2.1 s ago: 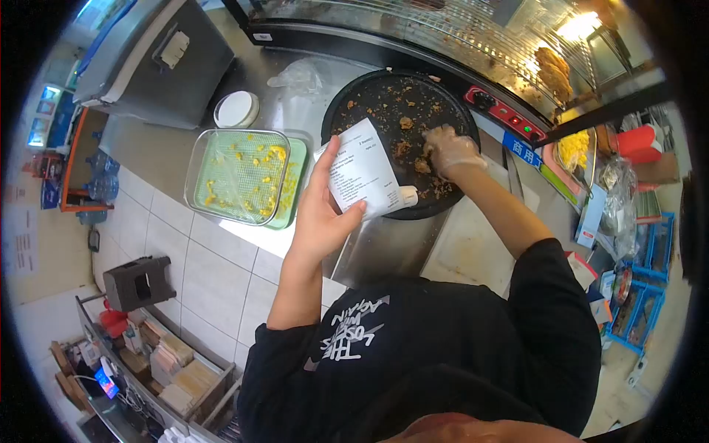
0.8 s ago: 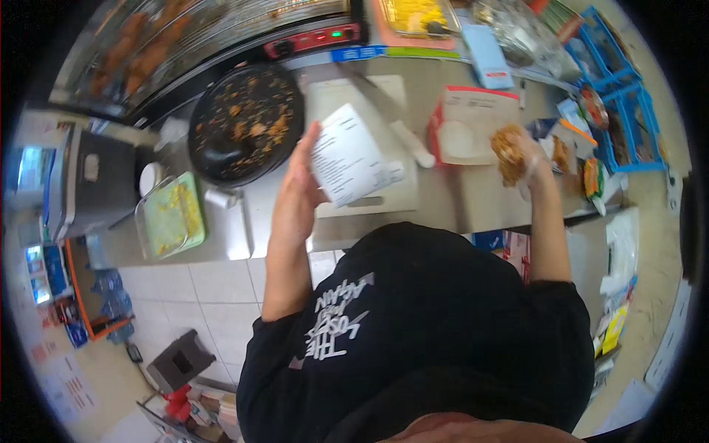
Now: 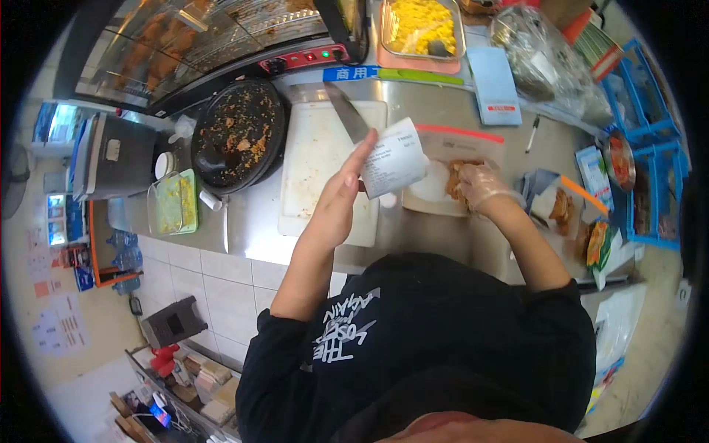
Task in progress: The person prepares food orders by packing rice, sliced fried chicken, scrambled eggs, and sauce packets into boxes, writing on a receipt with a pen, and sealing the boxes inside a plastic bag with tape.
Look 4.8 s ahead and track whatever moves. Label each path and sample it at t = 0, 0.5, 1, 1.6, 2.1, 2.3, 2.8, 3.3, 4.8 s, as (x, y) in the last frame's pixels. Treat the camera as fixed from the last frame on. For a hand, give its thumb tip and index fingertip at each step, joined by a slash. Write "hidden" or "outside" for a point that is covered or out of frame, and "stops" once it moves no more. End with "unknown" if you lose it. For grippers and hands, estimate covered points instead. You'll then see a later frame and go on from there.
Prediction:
curled white receipt: (393, 158) (363, 87) (399, 31) (396, 33) (397, 34) (397, 34) (396, 33) (367, 164) (401, 120)
small metal scoop: (438, 48) (438, 48) (438, 33) (434, 40) (444, 48) (444, 45) (442, 44) (484, 72) (435, 41)
portion of scrambled egg: hidden hidden hidden (415, 41) (428, 46) (430, 44) (430, 43) (486, 66) (422, 199)
left hand: (348, 169)/(367, 136) (353, 104)/(341, 64) (397, 49)/(398, 48) (402, 53)/(396, 49) (401, 53)/(395, 50) (400, 53)/(396, 52) (392, 54)/(392, 54) (394, 188)/(375, 184) (396, 137)/(370, 90)
right hand: (464, 182)/(464, 178) (455, 39)/(460, 37) (440, 40)/(447, 32) (424, 25)/(433, 29) (436, 47)/(431, 37) (436, 45)/(431, 37) (431, 44)/(433, 34) (482, 63)/(474, 52) (448, 40)/(446, 27)

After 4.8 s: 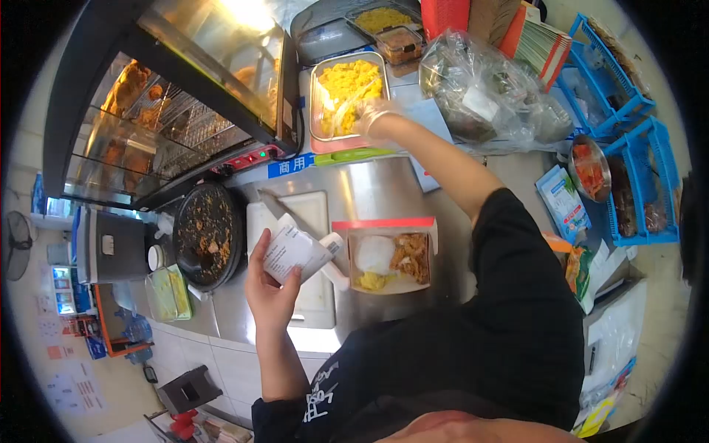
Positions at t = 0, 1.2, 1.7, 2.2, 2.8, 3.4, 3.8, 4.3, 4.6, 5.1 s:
curled white receipt: (297, 251) (289, 245) (174, 242) (139, 145) (164, 136) (226, 244) (317, 319) (386, 307) (347, 254) (347, 254)
green sauce packet: hidden (460, 176) (377, 278) (374, 273) (374, 273) (374, 273) hidden hidden hidden hidden
clear packet of red sauce: hidden hidden hidden hidden hidden (629, 177) (362, 273) (379, 268) stops
red and white food box: (388, 256) (388, 256) (388, 256) (388, 256) (388, 256) (388, 256) (388, 256) (387, 239) (396, 258) (396, 258)
left hand: (294, 269)/(265, 232) (279, 279)/(248, 241) (186, 260)/(168, 249) (150, 145)/(139, 143) (192, 123)/(184, 122) (231, 257)/(215, 237) (306, 341)/(297, 321) (371, 325)/(369, 313) (384, 326)/(368, 305) (300, 200)/(258, 188)
right hand: (360, 120)/(358, 102) (461, 174)/(456, 168) (369, 285)/(369, 279) (495, 295)/(500, 285) (652, 208)/(654, 208) (628, 190)/(627, 186) (375, 289)/(366, 283) (392, 287)/(394, 279) (388, 291)/(390, 281) (440, 280)/(428, 268)

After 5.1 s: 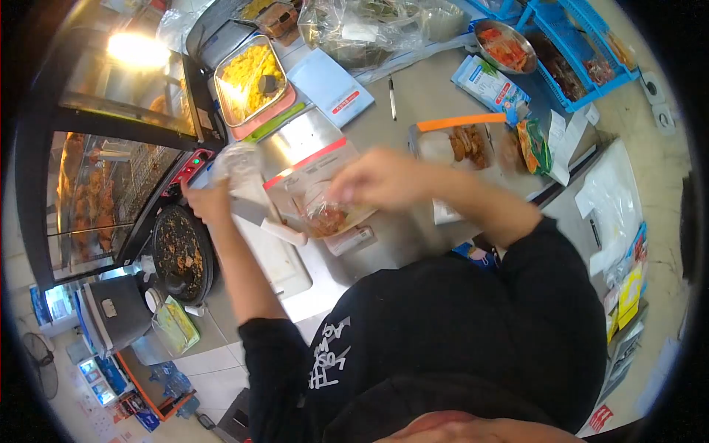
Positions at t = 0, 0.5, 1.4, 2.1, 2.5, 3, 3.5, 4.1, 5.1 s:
orange and navy Mang Katsu box: (460, 144) (460, 144) (498, 176) (595, 351) (594, 351) (594, 351) (594, 351) (592, 348) (570, 375)
long white receipt with QR code: (446, 210) (449, 200) (425, 227) (566, 341) (587, 327) stops
white pen with black tip: (392, 97) (385, 101) (517, 219) (576, 377) (569, 382) (563, 367) (566, 367) (596, 342) (596, 342)
left hand: (224, 178)/(189, 184) (436, 204)/(438, 197) (418, 238)/(425, 234) (557, 369)/(571, 357) (550, 358)/(568, 346) (549, 361)/(572, 342) (551, 361)/(573, 341) (551, 362)/(573, 346) (573, 366)/(580, 363)
right hand: (344, 184)/(330, 177) (394, 89)/(391, 88) (510, 237)/(504, 243) (583, 374)/(574, 375) (574, 373)/(572, 368) (566, 356)/(565, 358) (563, 356)/(563, 359) (576, 372)/(575, 370) (563, 390)/(560, 387)

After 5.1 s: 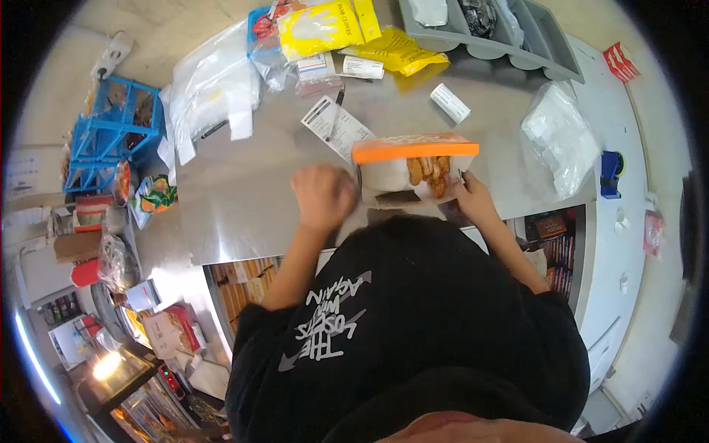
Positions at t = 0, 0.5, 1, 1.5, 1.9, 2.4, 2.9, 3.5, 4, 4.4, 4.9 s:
orange and navy Mang Katsu box: (413, 169) (403, 166) (409, 178) (412, 185) (420, 181) (404, 187) (434, 138) (430, 135) (430, 135) (430, 135) (432, 128)
blue tape dispenser: (612, 174) (612, 174) (612, 174) (612, 174) (612, 174) (612, 174) (612, 174) (593, 142) (570, 132) stops
left hand: (353, 185)/(351, 169) (381, 185)/(387, 171) (348, 183)/(352, 179) (367, 192)/(354, 170) (352, 182)/(345, 174) (383, 218)/(394, 179) (441, 163)/(454, 139) (603, 169)/(609, 158) (584, 165)/(585, 152) (559, 164)/(568, 132) (448, 160)/(453, 118)
right hand: (457, 179)/(457, 179) (462, 178)/(466, 162) (464, 176)/(459, 170) (459, 185)/(460, 173) (473, 173)/(457, 174) (433, 216)/(429, 189) (595, 181)/(603, 174) (607, 174)/(615, 159) (590, 168)/(586, 168) (603, 171)/(601, 171) (447, 157)/(446, 165)

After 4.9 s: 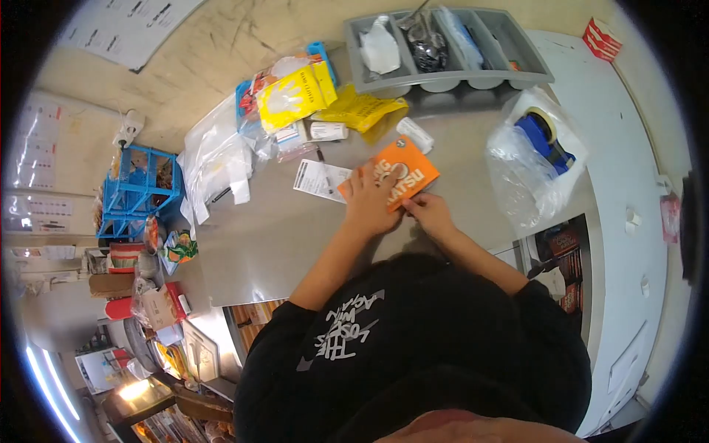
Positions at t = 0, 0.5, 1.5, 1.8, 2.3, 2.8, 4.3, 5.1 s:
blue tape dispenser: (545, 141) (545, 141) (595, 150) (619, 199) (614, 197) stops
clear plastic carrier bag: hidden hidden hidden hidden hidden (553, 215) (403, 406) (372, 388)
left hand: (402, 207)/(398, 168) (335, 166)/(329, 153) (530, 186)/(537, 180) (532, 181)/(535, 176) (550, 163)/(548, 158) (540, 168)/(553, 172) (368, 433)/(377, 437) (380, 408)/(377, 403)
right hand: (406, 204)/(408, 210) (454, 156)/(456, 156) (597, 179)/(609, 173) (615, 211)/(628, 218) (548, 210)/(544, 203) (522, 233)/(510, 203) (435, 369)/(436, 362) (418, 362)/(407, 349)

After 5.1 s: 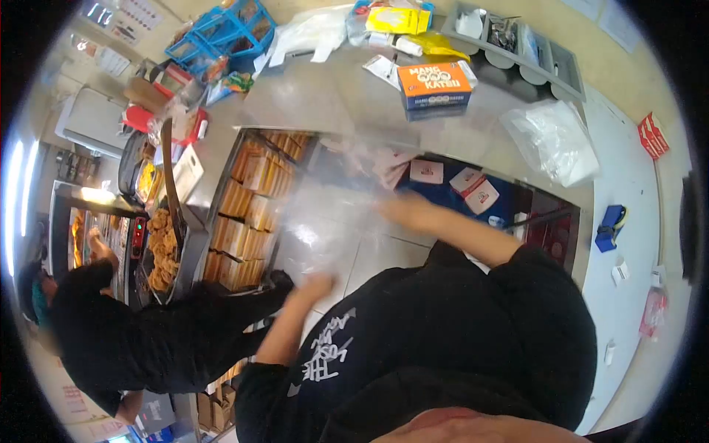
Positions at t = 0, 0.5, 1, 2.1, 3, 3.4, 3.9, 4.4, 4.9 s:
orange and navy Mang Katsu box: (434, 86) (432, 87) (429, 108) (320, 134) (350, 90) stops
clear plastic carrier bag: (332, 221) (365, 138) (366, 141) (329, 127) (321, 34) outside (321, 13) (334, 67) (334, 83)
clear disposable plastic glove: hidden hidden hidden hidden hidden (355, 25) outside (340, 106) (341, 123)
left hand: (324, 254)/(323, 253) (401, 90)/(393, 93) (359, 131)/(360, 133) (253, 142)/(267, 135) (272, 19)/(276, 13) (272, 8)/(271, 0) (270, 19)/(268, 13) (274, 38)/(272, 30) (288, 48)/(289, 36)
right hand: (391, 213)/(386, 202) (454, 77)/(453, 81) (454, 118)/(460, 107) (361, 93)/(349, 101) (391, 23)/(396, 25) (362, 27)/(362, 25) outside (350, 109)/(349, 113) (352, 129)/(343, 128)

